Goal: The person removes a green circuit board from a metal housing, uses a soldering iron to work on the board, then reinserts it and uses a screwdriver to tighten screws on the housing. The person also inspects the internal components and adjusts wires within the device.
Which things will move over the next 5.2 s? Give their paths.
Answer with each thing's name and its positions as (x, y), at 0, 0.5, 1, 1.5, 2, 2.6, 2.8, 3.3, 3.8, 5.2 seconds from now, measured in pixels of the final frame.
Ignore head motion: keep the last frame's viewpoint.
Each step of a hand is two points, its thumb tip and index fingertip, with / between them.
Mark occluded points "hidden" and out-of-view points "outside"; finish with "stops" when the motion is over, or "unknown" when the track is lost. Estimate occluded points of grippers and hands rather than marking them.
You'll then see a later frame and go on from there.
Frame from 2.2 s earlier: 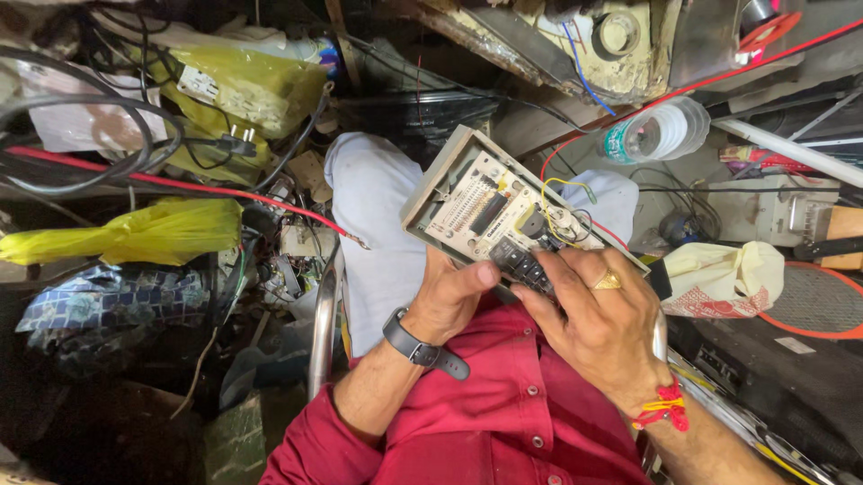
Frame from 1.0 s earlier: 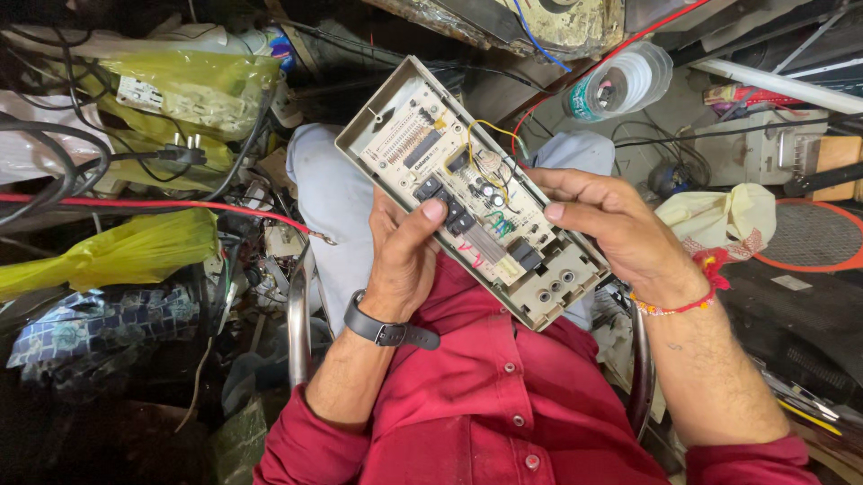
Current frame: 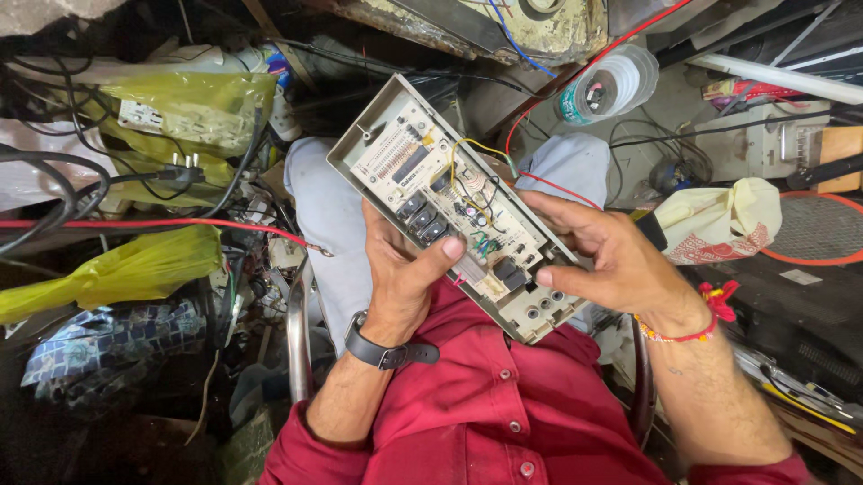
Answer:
grey housing with cream circuit boards: (464, 210) (467, 206) (468, 202) (458, 197) (429, 192) (416, 202) (417, 206) (427, 213) (427, 210) (410, 195)
left hand: (459, 241)/(409, 169) (476, 260)/(412, 169) (495, 263)/(407, 162) (487, 260)/(389, 153) (476, 266)/(367, 152) (428, 292)/(381, 162) (412, 294)/(397, 169) (399, 262)/(438, 203) (431, 266)/(432, 196) (427, 259)/(380, 172)
right hand: (538, 279)/(519, 197) (549, 270)/(532, 201) (559, 262)/(549, 205) (547, 276)/(555, 196) (475, 275)/(516, 194) (447, 275)/(514, 223) (454, 279)/(514, 241) (454, 281)/(511, 247) (454, 274)/(509, 221) (453, 274)/(497, 199)

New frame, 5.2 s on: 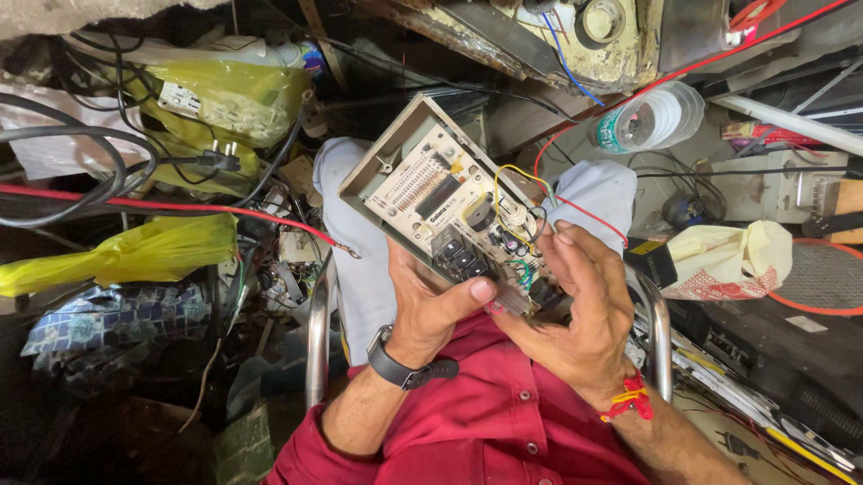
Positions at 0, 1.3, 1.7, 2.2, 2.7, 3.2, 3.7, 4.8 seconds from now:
grey housing with cream circuit boards: (469, 218) (471, 240) (475, 248) (511, 181) hidden outside hidden hidden
left hand: (488, 286)/(439, 190) (488, 285)/(431, 197) (495, 302)/(431, 202) (571, 286)/(365, 36) unknown
right hand: (498, 299)/(561, 232) (574, 215)/(574, 163) (507, 203)/(488, 177) (589, 74)/(562, 3) unknown

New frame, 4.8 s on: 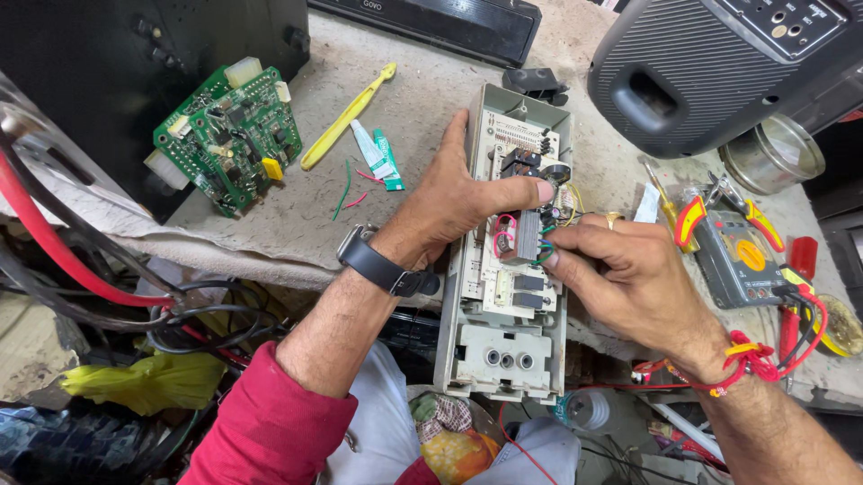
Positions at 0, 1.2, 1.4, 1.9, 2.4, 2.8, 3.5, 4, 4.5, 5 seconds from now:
grey housing with cream circuit boards: (512, 242) (513, 257) (501, 253) (501, 258) (530, 259) (531, 262) (526, 258) stops
long red-handled screwdriver: (800, 272) (800, 272) (800, 272) (793, 270) outside (827, 231) (747, 159) (749, 157) (728, 156) (727, 140)
left hand: (542, 191)/(503, 122) (535, 194)/(509, 126) (530, 195)/(503, 130) (532, 196)/(517, 149) (563, 193)/(534, 144) (569, 193)/(528, 148) (562, 189)/(522, 142) (559, 188)/(519, 144) (560, 190)/(527, 143) (559, 190)/(526, 141)
right hand: (554, 262)/(549, 242) (550, 274)/(560, 250) (627, 278)/(645, 254) (796, 249)/(847, 268) outside (825, 227)/(838, 217) (689, 186)/(711, 175) (680, 187)/(705, 173) (626, 196)/(639, 187) (642, 177)/(649, 164)

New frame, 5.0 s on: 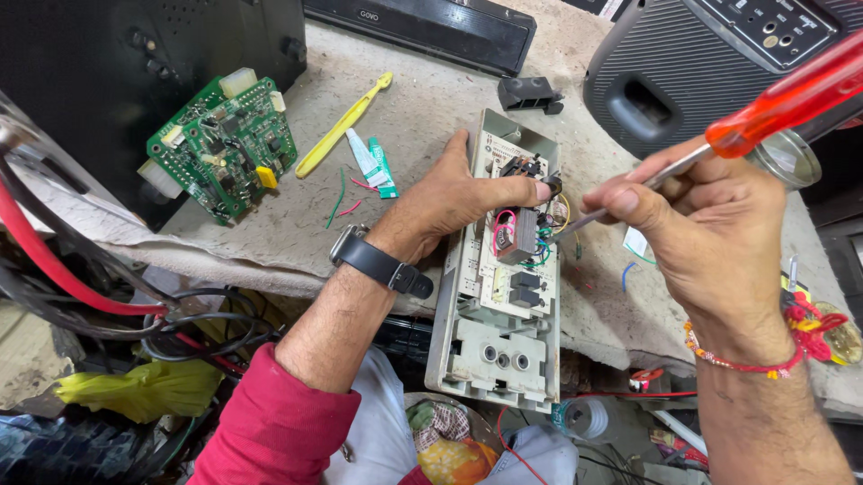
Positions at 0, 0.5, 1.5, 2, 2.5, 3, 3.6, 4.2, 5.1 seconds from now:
grey housing with cream circuit boards: (507, 259) (507, 265) (509, 287) (508, 281) (503, 280) (496, 272) stops
long red-handled screwdriver: (715, 145) (710, 148) (725, 161) (723, 144) (714, 139) (706, 135) (694, 132) (700, 131) (707, 131)
left hand: (540, 193)/(512, 146) (545, 207)/(509, 169) (579, 247)/(576, 221) (540, 240)/(552, 221) (549, 246)/(564, 229) (537, 236)/(555, 218) stops
right hand: (619, 180)/(626, 167) (644, 171)/(637, 147) (679, 135)/(739, 60) (685, 121)/(702, 76) unknown

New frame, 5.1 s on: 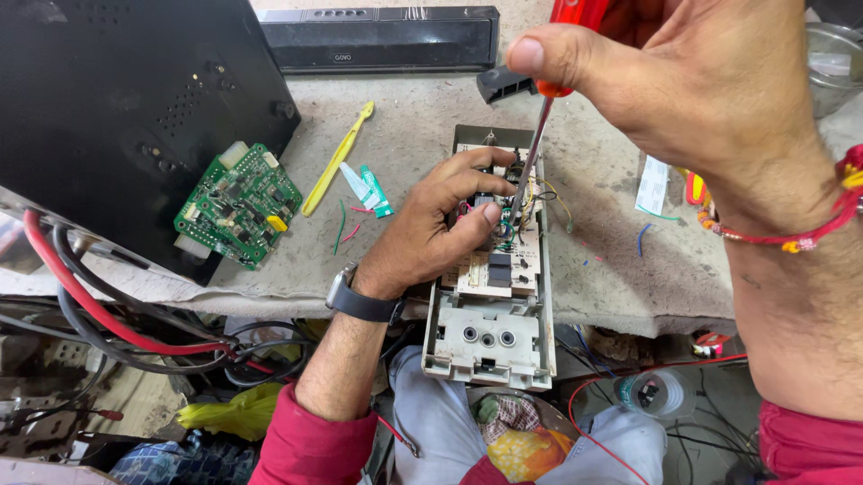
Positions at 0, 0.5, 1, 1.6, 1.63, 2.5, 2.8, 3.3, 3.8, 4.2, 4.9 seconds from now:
grey housing with cream circuit boards: (489, 253) (492, 253) (491, 261) (500, 268) (499, 267) (537, 219) (546, 231) stops
long red-handled screwdriver: (553, 89) (550, 91) outside (734, 224) (732, 220) (713, 259) (626, 316) (757, 352) (807, 330) (844, 314) (561, 214)
small silver screw: hidden hidden hidden hidden hidden hidden (540, 330) (536, 352) (566, 372) (555, 365) (492, 279)
left hand: (494, 213)/(509, 190) (497, 212)/(513, 192) (494, 231)/(510, 208) (461, 230)/(415, 167) (455, 228)/(410, 159) (523, 294)/(440, 223) (520, 375)/(527, 343) (533, 356)/(528, 346) (558, 376)/(553, 366) (548, 367)/(545, 356) (482, 286)/(493, 274)
right hand: (543, 48)/(553, 35) (530, 56)/(539, 45) outside (663, 190)/(679, 170) (661, 189)/(676, 170) (629, 258)/(664, 225) (562, 325)/(582, 292) (829, 313)/(777, 288) unknown

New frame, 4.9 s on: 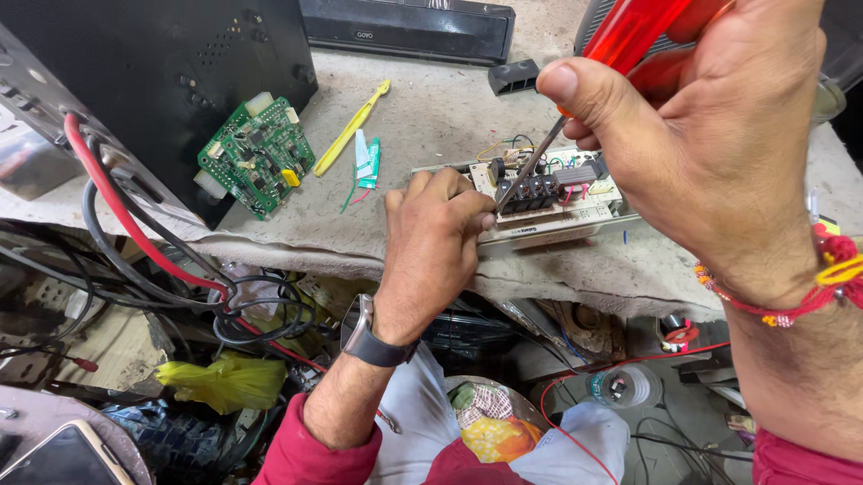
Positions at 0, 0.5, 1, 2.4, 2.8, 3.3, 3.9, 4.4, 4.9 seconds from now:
grey housing with cream circuit boards: (542, 202) (542, 202) (548, 197) (544, 194) (547, 194) (548, 189) (549, 185) (545, 188) (527, 198)
long red-handled screwdriver: (573, 108) (567, 115) (558, 103) (532, 92) (542, 96) (537, 86) (528, 68) (503, 83) (547, 110)
small silver screw: (494, 216) (492, 217) hidden hidden hidden hidden (480, 202) (476, 207) (469, 227)
left hand: (484, 222)/(495, 210) (482, 227)/(493, 210) (514, 210)/(505, 181) (511, 184)/(509, 150) (515, 186)/(513, 154) (510, 196)/(508, 149) (473, 243)/(435, 128) (470, 246)/(428, 124) (451, 256)/(418, 126)
right hand: (579, 77)/(656, 17) (573, 92)/(654, 16) (574, 41)/(607, 8) (562, 4)/outside (562, 13)/outside (552, 17)/outside (540, 21)/outside (510, 66)/(500, 9) (589, 83)/(614, 0)

